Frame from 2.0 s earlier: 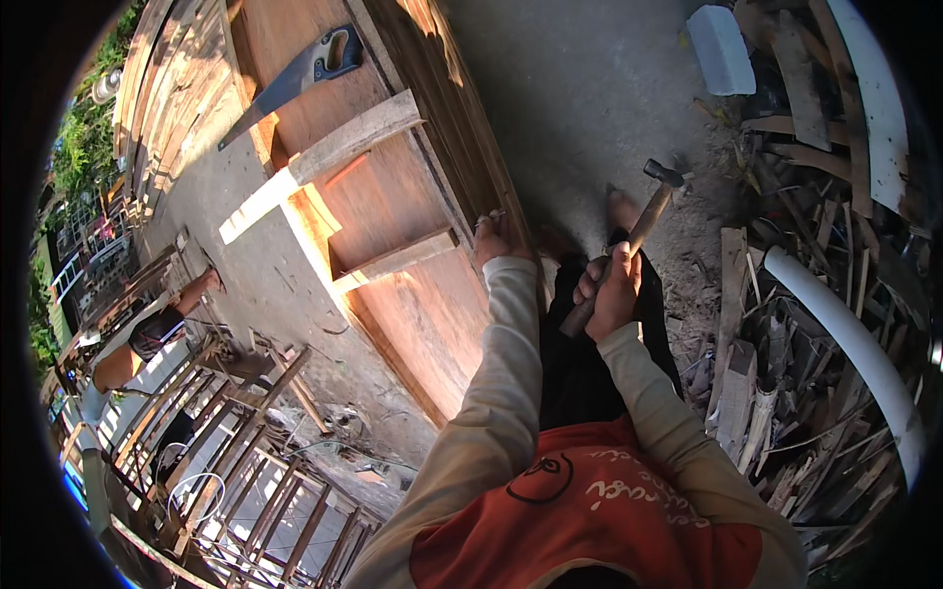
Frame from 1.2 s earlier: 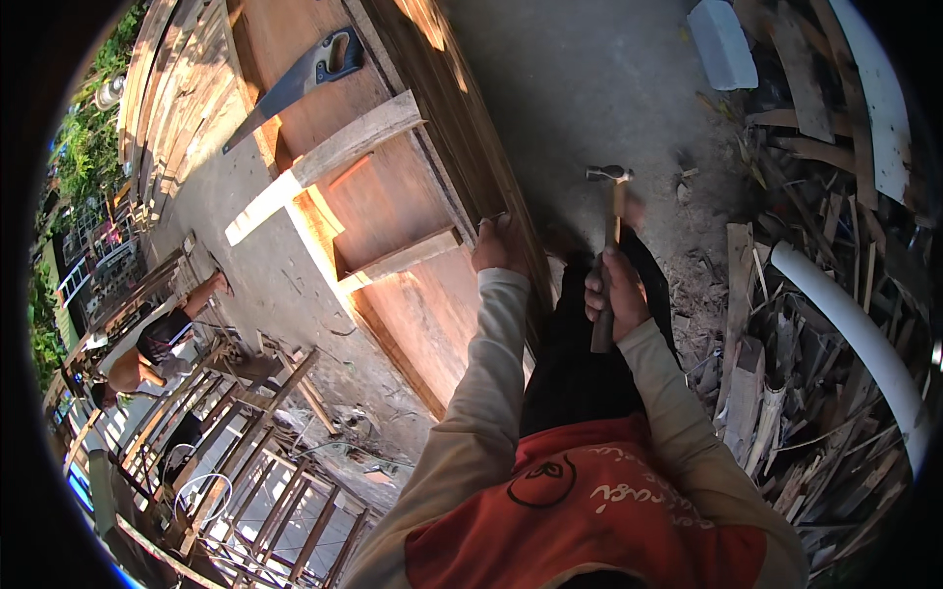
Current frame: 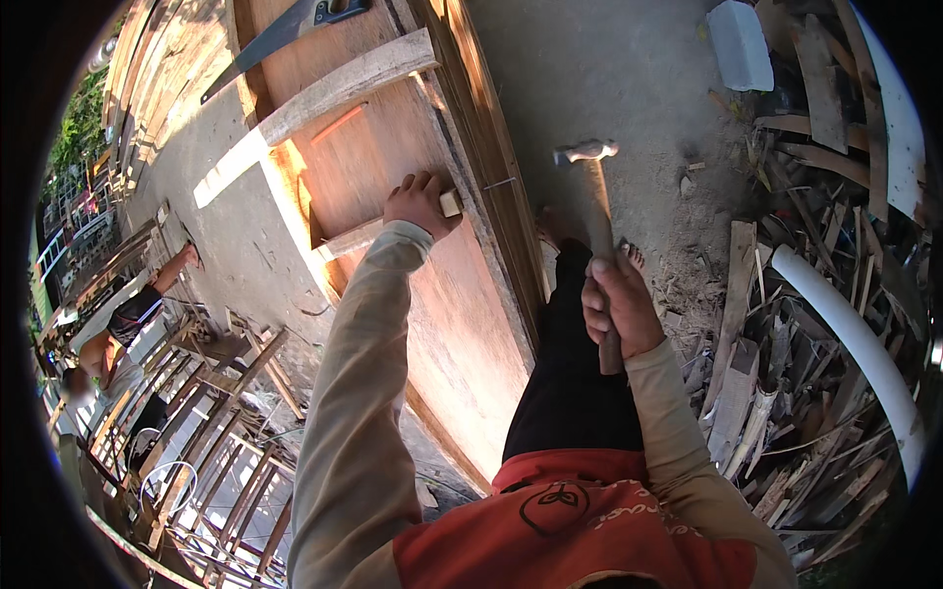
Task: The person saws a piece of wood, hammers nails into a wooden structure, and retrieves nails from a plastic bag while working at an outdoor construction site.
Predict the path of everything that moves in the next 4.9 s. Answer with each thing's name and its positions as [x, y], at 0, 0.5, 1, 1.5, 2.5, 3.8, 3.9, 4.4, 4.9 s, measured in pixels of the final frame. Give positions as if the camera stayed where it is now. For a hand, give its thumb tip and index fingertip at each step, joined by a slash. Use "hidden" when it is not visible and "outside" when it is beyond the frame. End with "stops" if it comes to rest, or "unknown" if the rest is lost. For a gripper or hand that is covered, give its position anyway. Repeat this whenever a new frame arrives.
hammer with wooden handle: [601, 240] [654, 219] [697, 214] [727, 220] [637, 252] [518, 271] [517, 268] [578, 257] [646, 195]
left hand: [452, 208]/[440, 184] [459, 220]/[445, 192] [450, 221]/[434, 194] [449, 223]/[433, 194] [447, 224]/[435, 196] [440, 221]/[427, 194] [439, 222]/[426, 196] [430, 234]/[415, 206] [425, 341]/[386, 297]
right hand: [597, 261]/[594, 271] [648, 244]/[633, 252] [689, 227]/[672, 238] [692, 214]/[676, 223] [617, 228]/[602, 243] [529, 256]/[529, 264] [510, 266]/[512, 276] [538, 287]/[544, 298] [714, 422]/[711, 432]

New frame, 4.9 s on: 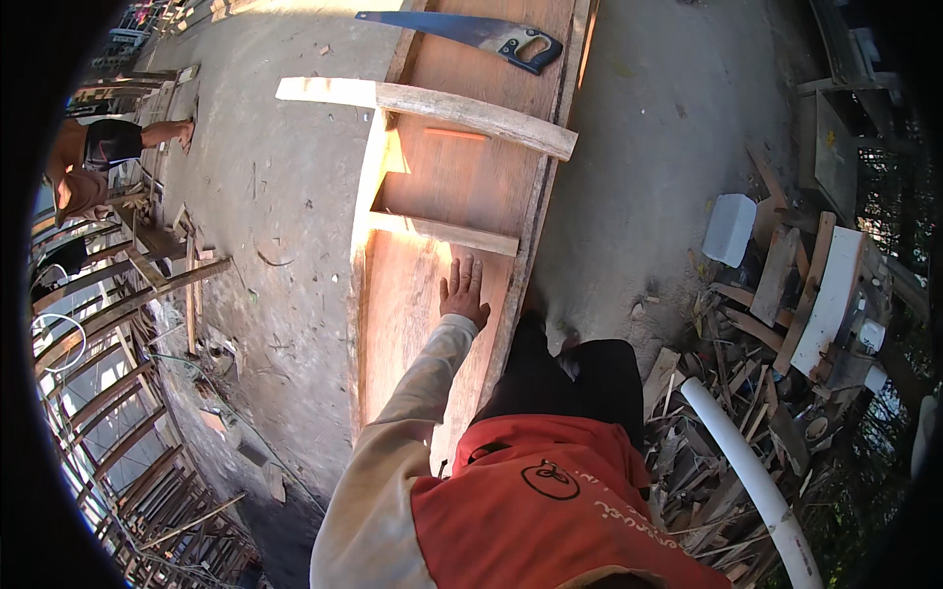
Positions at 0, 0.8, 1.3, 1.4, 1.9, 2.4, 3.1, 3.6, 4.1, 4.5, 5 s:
hammer with wooden handle: [645, 280] [729, 250] [592, 56] [576, 37] [571, 20] [597, 22] stops
hand saw with dark handle: [471, 32] [471, 32] [471, 32] [471, 32] [471, 32] [470, 16] [505, 12] [525, 51] [502, 70] [500, 127] [395, 374]
long wooden beam: [430, 106] [430, 106] [430, 106] [430, 106] [430, 106] [420, 89] [461, 125] [615, 369] [570, 452] [541, 515] outside
left hand: [487, 305]/[478, 258] [576, 279]/[532, 241] [574, 214]/[541, 222] [562, 190]/[544, 205] [466, 103]/[469, 113] [459, 49]/[424, 84] [627, 119]/[584, 179] [705, 392]/[676, 405] [631, 475]/[617, 470] [579, 532]/[563, 544] outside
right hand: [650, 435]/[645, 444] [758, 267]/[761, 261] [627, 29]/[623, 20] [605, 13]/[599, 2] outside [560, 14]/[537, 7] [613, 43]/[589, 32] [595, 114]/[574, 96] [535, 158]/[532, 123] [488, 204]/[502, 198] [438, 454]/[435, 446]

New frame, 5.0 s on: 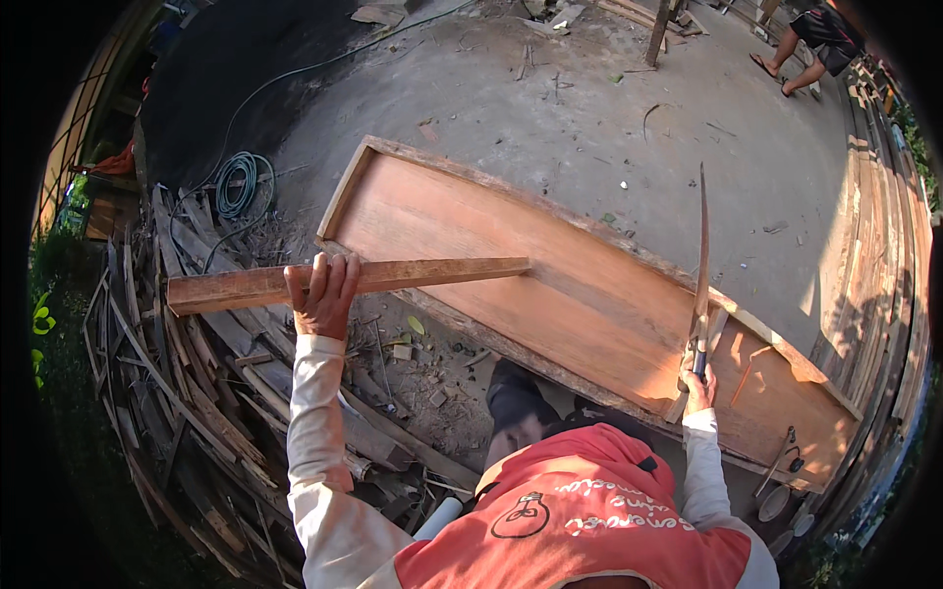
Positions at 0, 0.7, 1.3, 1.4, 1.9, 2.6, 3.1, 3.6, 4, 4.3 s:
hand saw with dark handle: [701, 302] [512, 276] [525, 322] [522, 329] [593, 330] [618, 323] [611, 325] [664, 346] [638, 345] [643, 340]
long wooden beam: [354, 277] [396, 140] [448, 153] [449, 155] [428, 116] [475, 167] [461, 170] [466, 196] [505, 173] [529, 182]
left hand: [339, 284]/[351, 258] [356, 180]/[359, 167] [365, 234]/[353, 186] [389, 234]/[370, 196] [446, 128]/[440, 120] [486, 98]/[495, 107] [478, 118]/[476, 121] [440, 147]/[459, 147] [510, 136]/[517, 137] [541, 141]/[552, 140]
right hand: [686, 370]/[690, 366] [477, 337]/[495, 331] [464, 373]/[485, 369] [464, 375]/[482, 373] [564, 348]/[570, 349] [613, 365]/[619, 368] [595, 368]/[600, 371] [606, 386]/[609, 382] [601, 374]/[603, 372] [616, 373]/[617, 375]

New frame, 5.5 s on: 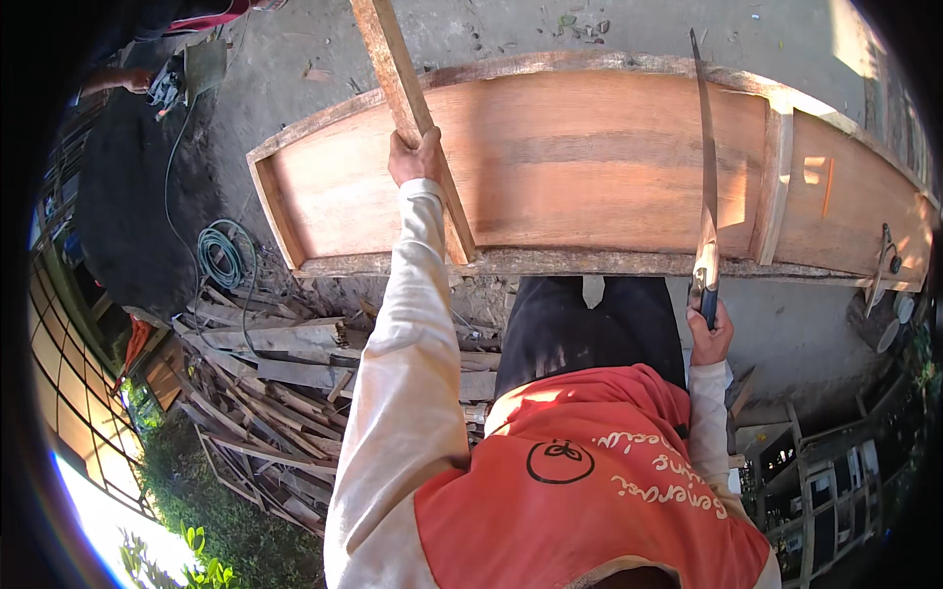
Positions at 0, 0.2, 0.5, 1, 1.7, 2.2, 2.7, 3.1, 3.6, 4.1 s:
hand saw with dark handle: [710, 199] [705, 202] [707, 200] [707, 189] [713, 198] [714, 170] [709, 174] [727, 176] [664, 181] [600, 99]
long wooden beam: [414, 118] [419, 121] [432, 116] [434, 108] [433, 91] [431, 89] [425, 91] [424, 94] [424, 93] [419, 104]
left hand: [435, 129]/[418, 132] [441, 134]/[423, 135] [453, 129]/[434, 130] [456, 129]/[437, 132] [459, 120]/[437, 122] [461, 116]/[432, 122] [458, 120]/[431, 126] [454, 118]/[430, 126] [454, 118]/[426, 126] [443, 133]/[419, 140]
right hand: [692, 311]/[696, 307] [686, 313]/[690, 309] [686, 312]/[690, 307] [691, 304]/[693, 298] [731, 307]/[741, 283] [728, 270]/[743, 255] [681, 288]/[699, 279] [718, 294]/[732, 281] [732, 273]/[747, 258] [703, 153]/[729, 136]

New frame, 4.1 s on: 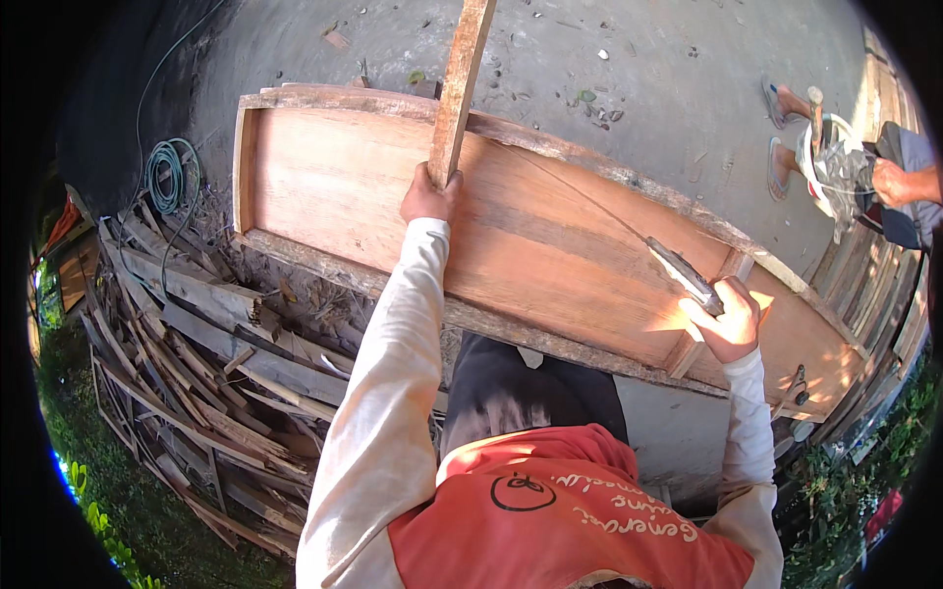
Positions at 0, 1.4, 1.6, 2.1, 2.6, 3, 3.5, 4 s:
hand saw with dark handle: [626, 224] [615, 215] [669, 240] [619, 359] [610, 282] [633, 276] [632, 272] [682, 354]
long wooden beam: [449, 133] [445, 130] [440, 132] [405, 175] [408, 196] [426, 177] [417, 189] [382, 281]
left hand: [460, 174]/[431, 167] [456, 176]/[428, 170] [450, 179]/[419, 172] [406, 230]/[413, 218] [434, 237]/[451, 217] [450, 227]/[447, 217] [404, 180]/[421, 155] [374, 301]/[361, 269]
right hand: [686, 303]/[712, 298] [678, 287]/[708, 296] [732, 380]/[747, 364] [612, 456]/[607, 455] [616, 375]/[631, 375] [627, 371]/[653, 358] [610, 372]/[633, 356] [649, 463]/[652, 449]

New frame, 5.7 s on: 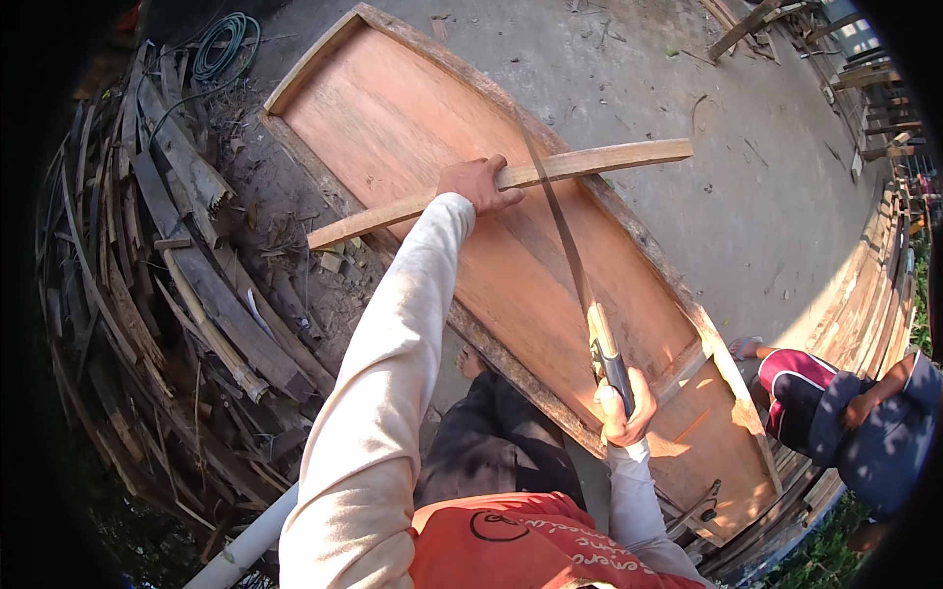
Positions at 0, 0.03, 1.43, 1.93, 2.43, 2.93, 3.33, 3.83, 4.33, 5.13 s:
hand saw with dark handle: [579, 272] [575, 270] [536, 257] [535, 251] [539, 267] [543, 257] [531, 231] [563, 282] [556, 253] [551, 275]
long wooden beam: [498, 180] [496, 180] [471, 182] [472, 176] [470, 175] [475, 166] [484, 196] [485, 187] [482, 181] [473, 183]
left hand: [519, 191]/[498, 167] [519, 187]/[498, 166] [497, 168]/[481, 178] [498, 162]/[483, 171] [497, 160]/[481, 169] [503, 154]/[486, 162] [504, 176]/[487, 183] [506, 170]/[490, 177] [505, 167]/[490, 176] [496, 191]/[475, 176]
right hand: [605, 387]/[611, 380] [604, 385]/[609, 378] [563, 366]/[570, 365] [562, 363]/[568, 360] [561, 369]/[568, 369] [560, 362]/[566, 362] [552, 321]/[559, 326] [592, 390]/[596, 388] [593, 360]/[596, 355] [584, 377]/[588, 371]

